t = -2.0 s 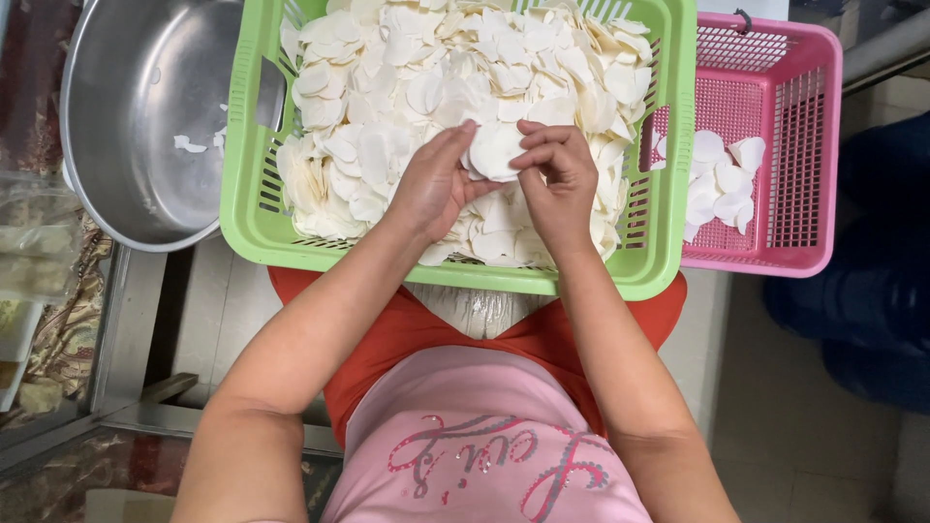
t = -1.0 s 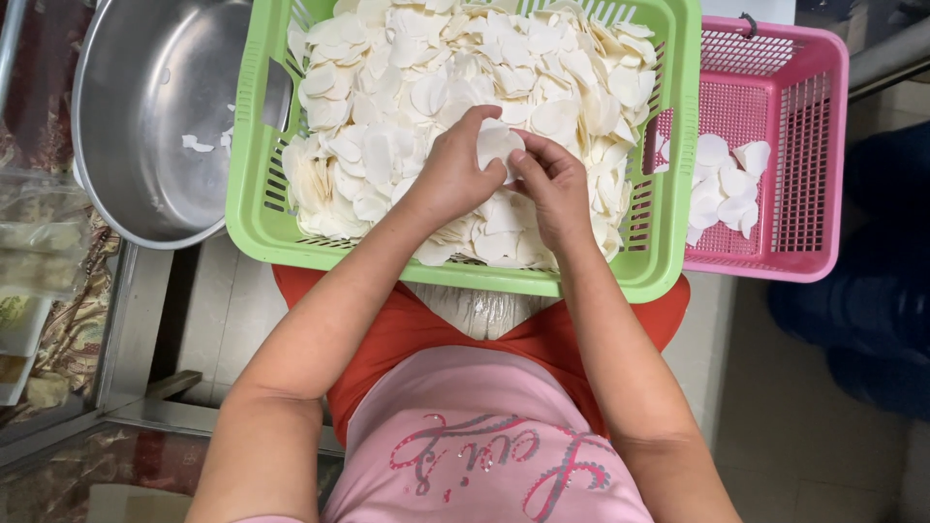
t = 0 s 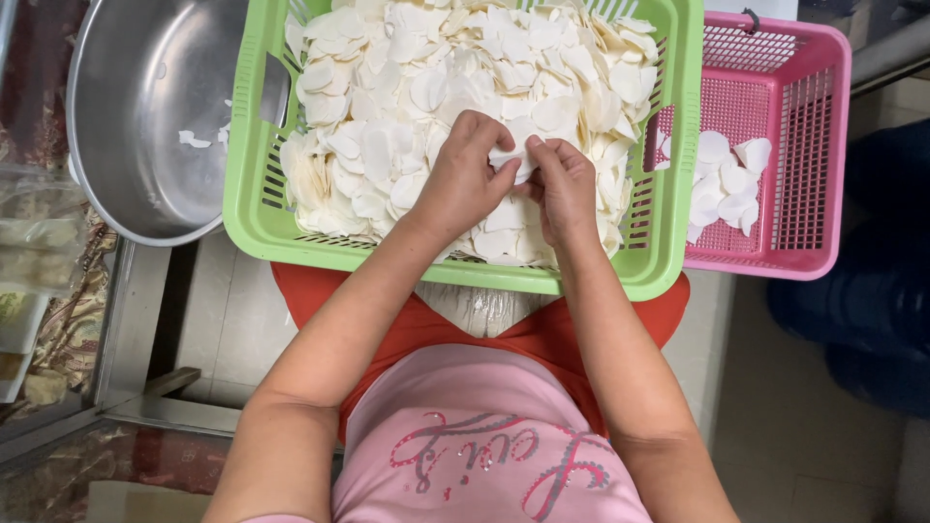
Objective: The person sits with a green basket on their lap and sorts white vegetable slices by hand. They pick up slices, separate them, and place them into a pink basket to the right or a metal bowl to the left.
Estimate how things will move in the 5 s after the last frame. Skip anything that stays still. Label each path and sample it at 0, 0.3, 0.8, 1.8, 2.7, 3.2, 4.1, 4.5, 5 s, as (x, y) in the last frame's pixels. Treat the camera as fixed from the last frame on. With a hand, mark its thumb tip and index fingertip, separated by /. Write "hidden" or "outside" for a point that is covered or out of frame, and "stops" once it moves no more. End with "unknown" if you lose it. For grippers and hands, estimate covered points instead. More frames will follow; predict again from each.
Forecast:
stack of round white slices: (511, 157) (540, 142) hidden hidden hidden hidden hidden hidden hidden
bunch of white slices: hidden hidden hidden (451, 143) (477, 126) (541, 153) (552, 148) (702, 145) hidden
left hand: (515, 164)/(506, 149) (492, 153)/(492, 146) (231, 82)/(206, 32) (440, 117)/(449, 115) (482, 141)/(475, 89) (492, 138)/(519, 81) (559, 188)/(552, 179) (247, 87)/(247, 68) (426, 125)/(438, 117)
right hand: (538, 141)/(539, 158) (566, 127)/(562, 141) (748, 132)/(791, 91) (498, 158)/(501, 147) (589, 122)/(539, 105) (576, 138)/(533, 112) (607, 126)/(550, 108) (752, 115)/(720, 92) (575, 124)/(593, 100)

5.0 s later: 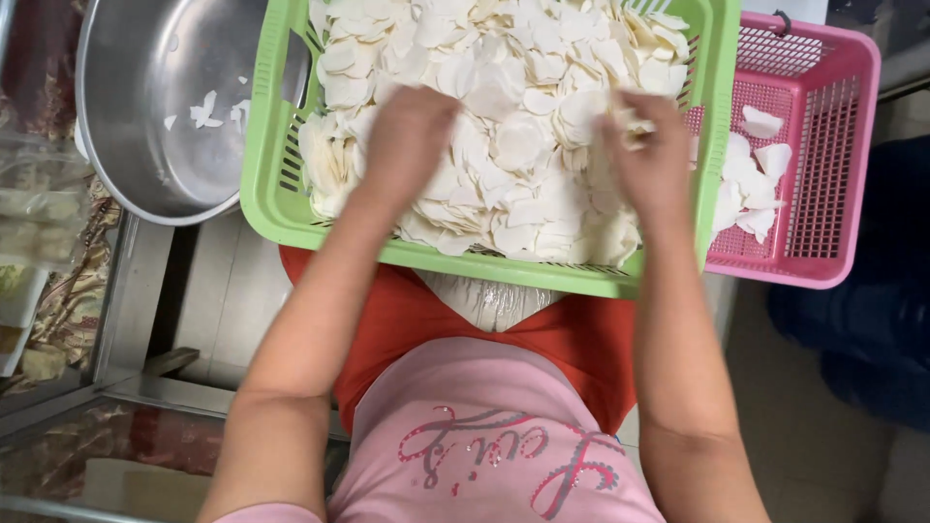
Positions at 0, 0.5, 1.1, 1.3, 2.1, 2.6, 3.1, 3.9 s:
bunch of white slices: (520, 142) (526, 146) (535, 139) (546, 148) (539, 154) (544, 170) stops
left hand: (446, 114)/(458, 107) (453, 118)/(473, 107) (534, 141)/(527, 124) (535, 137)/(535, 123) (515, 138)/(512, 108) (493, 130)/(503, 113) (521, 126)/(523, 111) (546, 138)/(550, 120)
right hand: (599, 121)/(618, 97) (536, 146)/(544, 121) (575, 124)/(546, 107) (582, 120)/(540, 115) (545, 142)/(550, 134) (557, 149)/(565, 139) (562, 140)/(547, 106) (579, 138)/(544, 115)

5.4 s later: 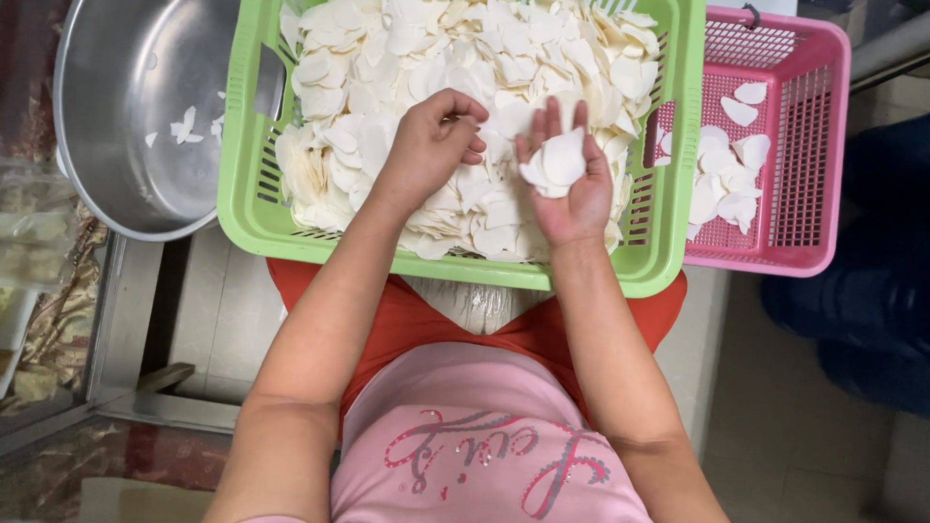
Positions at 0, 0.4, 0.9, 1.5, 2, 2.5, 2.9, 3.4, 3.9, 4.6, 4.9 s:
bunch of white slices: (555, 163) (560, 173) (555, 178) (570, 173) (738, 175) hidden hidden hidden hidden hidden hidden
small bunch of white slices: hidden hidden hidden hidden hidden hidden (528, 139) (535, 149) (524, 167) (522, 162) (676, 136)
narrow white slice fragment: hidden hidden (510, 138) (315, 64) (149, 98) stops
left hand: (470, 123)/(484, 116) (480, 157)/(491, 164) (500, 140)/(507, 139) (285, 58)/(279, 39) (386, 112)/(389, 84) (466, 136)/(473, 120) (468, 140)/(465, 127) (472, 121)/(480, 108) (498, 131)/(495, 117) (508, 127)/(533, 106) (426, 80)/(447, 55)
right hand: (590, 137)/(584, 102) (596, 140)/(575, 117) (596, 139)/(560, 116) (623, 136)/(568, 108) (813, 97)/(852, 72) (517, 143)/(519, 98) (531, 148)/(538, 120) (540, 158)/(541, 116) (531, 179)/(524, 135) (568, 142)/(538, 144) (712, 127)/(700, 97)

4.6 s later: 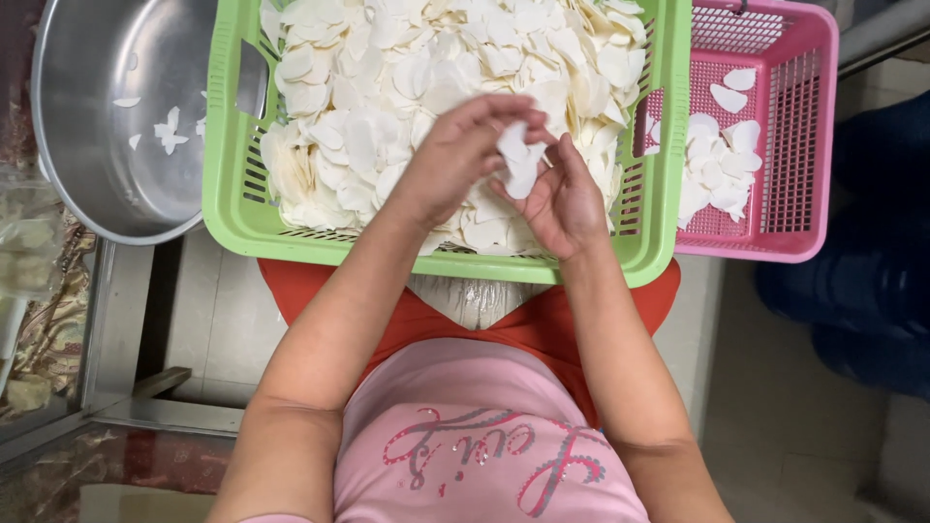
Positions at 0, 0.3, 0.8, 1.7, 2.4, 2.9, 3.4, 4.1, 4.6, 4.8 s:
small bunch of white slices: (519, 158) (675, 131) hidden hidden hidden hidden hidden hidden hidden hidden
small stack of white slices: hidden hidden (459, 97) (478, 143) (475, 149) (481, 160) (500, 145) (502, 150) (495, 140) (508, 150)
left hand: (504, 124)/(529, 101) (420, 75)/(441, 49) (461, 109)/(451, 96) (467, 124)/(473, 106) (463, 125)/(503, 94) (473, 129)/(510, 97) (481, 136)/(502, 103) (468, 114)/(492, 109) (458, 109)/(477, 101) (489, 125)/(505, 115)
right hand: (565, 138)/(534, 140) (711, 122)/(699, 91) (584, 114)/(599, 77) (512, 134)/(501, 112) (486, 153)/(486, 124) (489, 164)/(502, 129) (535, 144)/(542, 131) (536, 141)/(536, 132) (536, 140)/(520, 133) (513, 157)/(518, 132)

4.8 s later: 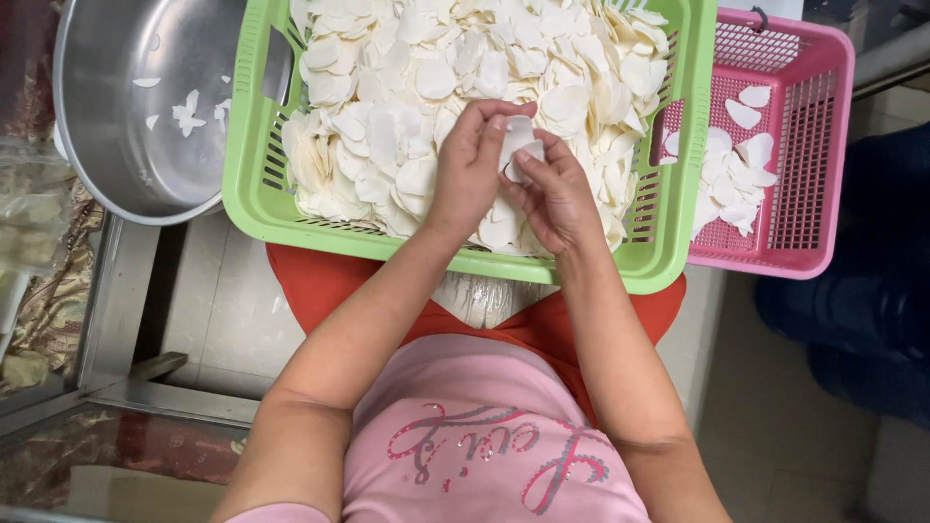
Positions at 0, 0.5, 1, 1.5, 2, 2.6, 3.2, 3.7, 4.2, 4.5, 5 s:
small stack of white slices: (519, 150) (523, 156) (546, 138) (708, 110) (740, 204) hidden hidden hidden hidden hidden hidden
handful of white slices: hidden hidden hidden hidden hidden (512, 114) (524, 133) (516, 126) (538, 135) (531, 145) (520, 163)
left hand: (501, 124)/(518, 113) (515, 138)/(512, 101) (255, 1)/outside (333, 82)/(333, 39) (491, 96)/(499, 55) (438, 111)/(451, 88) (457, 118)/(455, 120) (269, 69)/(241, 19) (471, 138)/(477, 140) (461, 146)/(467, 130) (459, 136)/(459, 129)
right hand: (523, 156)/(528, 131) (521, 159)/(528, 134) (580, 135)/(550, 118) (747, 108)/(733, 86) (634, 93)/(640, 60) (511, 125)/(514, 91) (501, 146)/(502, 123) (527, 129)/(533, 121) (539, 128)/(539, 113) (477, 187)/(490, 162) (514, 173)/(514, 158)

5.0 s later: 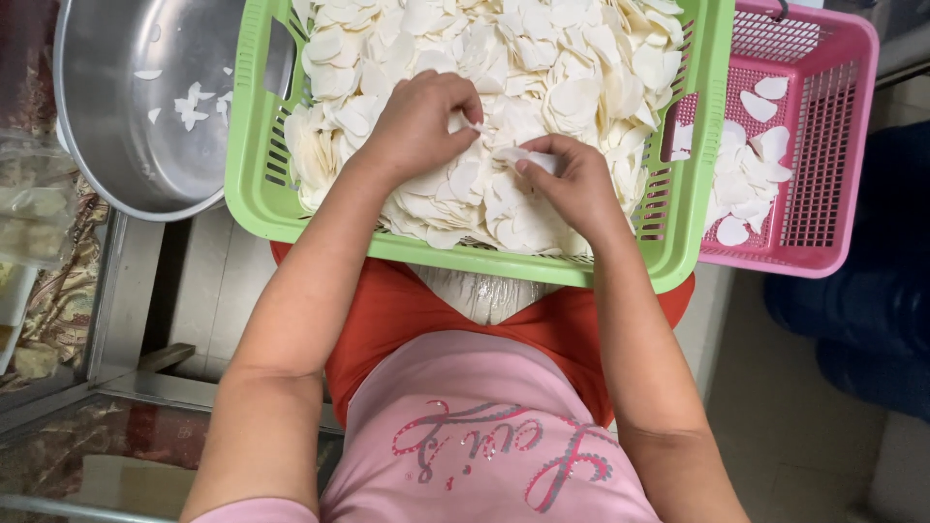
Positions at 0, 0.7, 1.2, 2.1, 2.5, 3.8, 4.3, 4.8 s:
handful of white slices: (529, 160) (557, 152) (552, 153) (552, 164) (564, 163) (556, 144) (565, 138) (690, 127)
thin white slice: (468, 123) (503, 114) (384, 94) (166, 56) stops
thin round white slices: hidden hidden hidden (481, 130) (526, 139) (496, 115) (507, 97) hidden
left hand: (468, 133)/(468, 125) (489, 138)/(493, 98) (202, 22)/(174, 30) (471, 136)/(482, 120) (515, 126)/(521, 128) (504, 137)/(501, 81) (519, 114)/(520, 63) (537, 121)/(546, 125)
right hand: (523, 170)/(524, 156) (572, 151)/(561, 125) (544, 154)/(544, 132) (561, 156)/(560, 134) (562, 148)/(559, 128) (558, 137)/(560, 103) (570, 126)/(573, 93) (732, 105)/(709, 81)

